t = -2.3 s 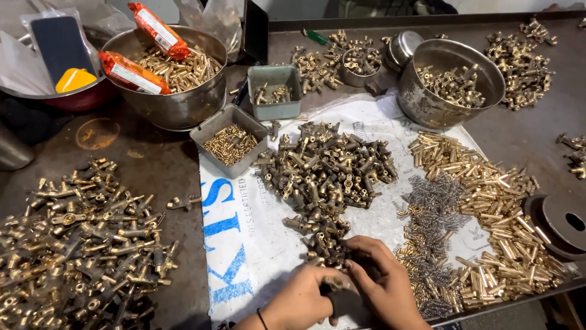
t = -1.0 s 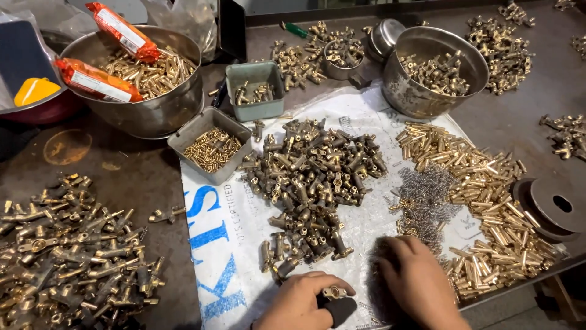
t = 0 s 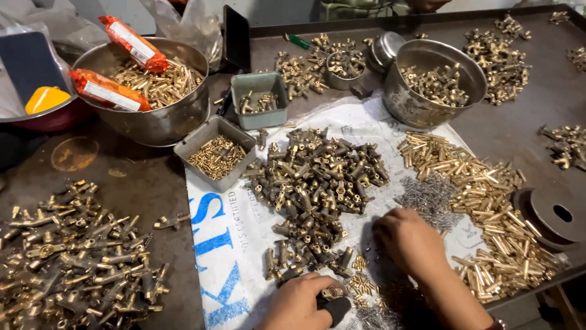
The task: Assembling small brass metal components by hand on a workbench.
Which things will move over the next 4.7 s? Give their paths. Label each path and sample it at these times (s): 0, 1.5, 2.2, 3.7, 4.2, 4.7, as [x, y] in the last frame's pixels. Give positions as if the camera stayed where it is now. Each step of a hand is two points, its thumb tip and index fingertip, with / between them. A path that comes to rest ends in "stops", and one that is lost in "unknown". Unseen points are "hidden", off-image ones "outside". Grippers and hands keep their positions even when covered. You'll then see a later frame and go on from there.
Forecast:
right hand: [383, 231]/[379, 222] [341, 297]/[340, 289] [341, 295]/[340, 288] [373, 276]/[375, 260] [390, 270]/[391, 251] [392, 262]/[391, 239]

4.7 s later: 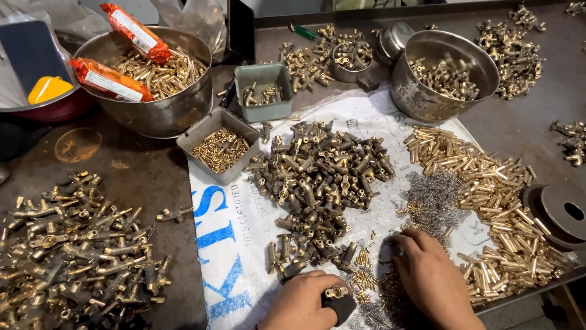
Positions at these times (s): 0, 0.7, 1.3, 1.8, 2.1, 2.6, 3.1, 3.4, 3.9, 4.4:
brass valve body: [337, 292] [338, 294] [340, 297] [340, 296] [340, 294] [337, 288] stops
left hand: [328, 311]/[342, 287] [330, 311]/[344, 287] [332, 314]/[342, 290] [335, 314]/[343, 291] [338, 312]/[343, 287] [343, 304]/[344, 288] [351, 298]/[351, 288] [351, 296]/[351, 289] [348, 296]/[349, 287] [343, 301]/[349, 280]
right hand: [395, 257]/[395, 235] [389, 258]/[388, 236] [383, 257]/[388, 241] [382, 257]/[386, 243] [382, 259]/[384, 247] [379, 267]/[380, 252] [372, 286]/[370, 265] [363, 303]/[358, 277] [366, 293]/[359, 279] [365, 295]/[359, 278]

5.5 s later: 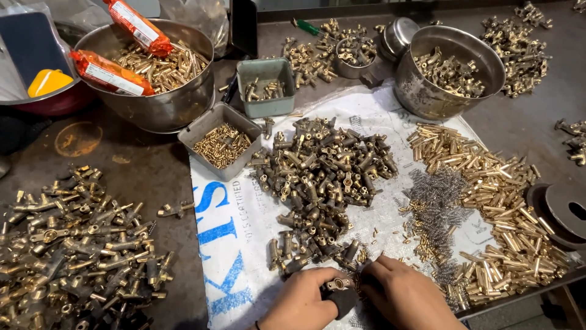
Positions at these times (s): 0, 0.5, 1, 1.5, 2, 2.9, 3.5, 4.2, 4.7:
right hand: [366, 293]/[364, 273] [367, 298]/[363, 282] [367, 296]/[362, 280] [371, 302]/[359, 278] [365, 295]/[357, 275] [365, 298]/[358, 279] [360, 288]/[353, 273] [359, 288]/[350, 274] [357, 282]/[353, 268]

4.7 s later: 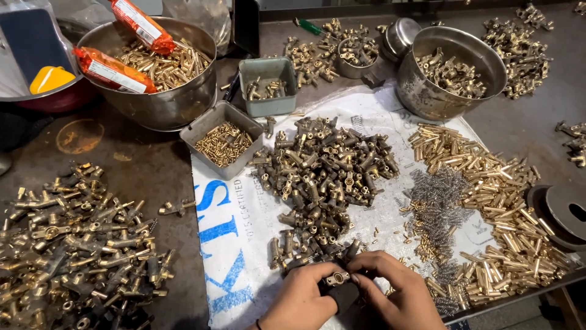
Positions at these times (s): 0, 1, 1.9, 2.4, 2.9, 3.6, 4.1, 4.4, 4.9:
brass valve body: [337, 278] [338, 276] [336, 287] [328, 270] [331, 266] [331, 268] [331, 270] stops
left hand: [342, 295]/[349, 282] [343, 293]/[352, 274] [337, 306]/[353, 290] [343, 287]/[352, 275] [342, 281]/[348, 271] [346, 281]/[349, 273] [346, 284]/[352, 275] [346, 285]/[352, 276] [333, 294]/[350, 270]
right hand: [358, 281]/[355, 268] [364, 281]/[364, 270] [354, 292]/[353, 280] [424, 273]/[418, 253] [440, 296]/[437, 270] [431, 286]/[427, 264] [427, 292]/[427, 272] [426, 289]/[427, 270] [368, 281]/[366, 263]

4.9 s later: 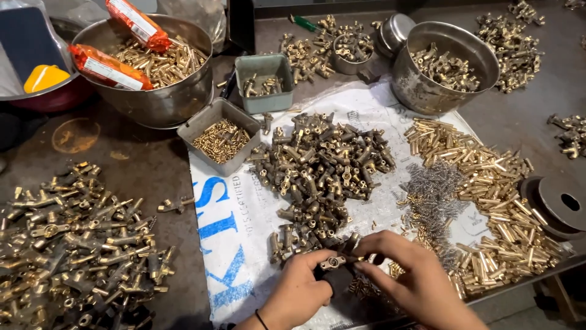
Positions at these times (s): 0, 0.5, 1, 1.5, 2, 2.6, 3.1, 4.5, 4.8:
brass valve body: [332, 263] [328, 259] [337, 279] stops
left hand: [331, 284]/[347, 260] [335, 278]/[346, 261] [343, 294]/[351, 276] [335, 295]/[343, 276] [342, 292]/[352, 268] [343, 290]/[343, 276] [345, 290]/[349, 270] stops
right hand: [365, 270]/[363, 252] [361, 276]/[355, 253] [364, 273]/[360, 261] [361, 274]/[351, 258] [353, 278]/[347, 264] [355, 274]/[349, 262] stops

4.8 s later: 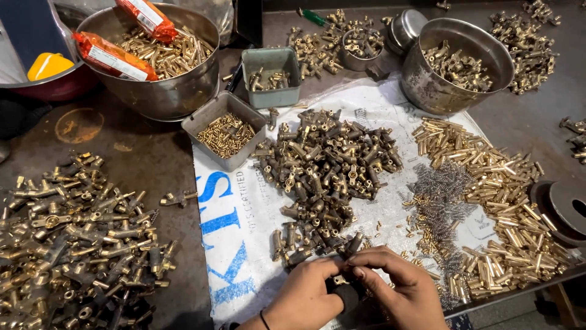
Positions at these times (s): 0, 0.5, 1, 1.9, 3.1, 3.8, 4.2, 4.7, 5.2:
brass valve body: [340, 280] [341, 274] [340, 272] [339, 274] [339, 276] [336, 264] [332, 260] stops
left hand: [350, 290]/[355, 269] [349, 289]/[349, 276] [346, 286]/[350, 272] [345, 287]/[347, 277] [346, 288]/[342, 278] [344, 277]/[349, 262] [338, 280]/[352, 258] [346, 277]/[352, 262] [343, 275]/[348, 262]
right hand: [362, 274]/[355, 264] [363, 270]/[357, 261] [361, 269]/[356, 260] [359, 271]/[353, 260] [360, 273]/[353, 259] [397, 248]/[392, 235] [394, 257]/[389, 242] [380, 274]/[379, 257] [362, 298]/[368, 278]

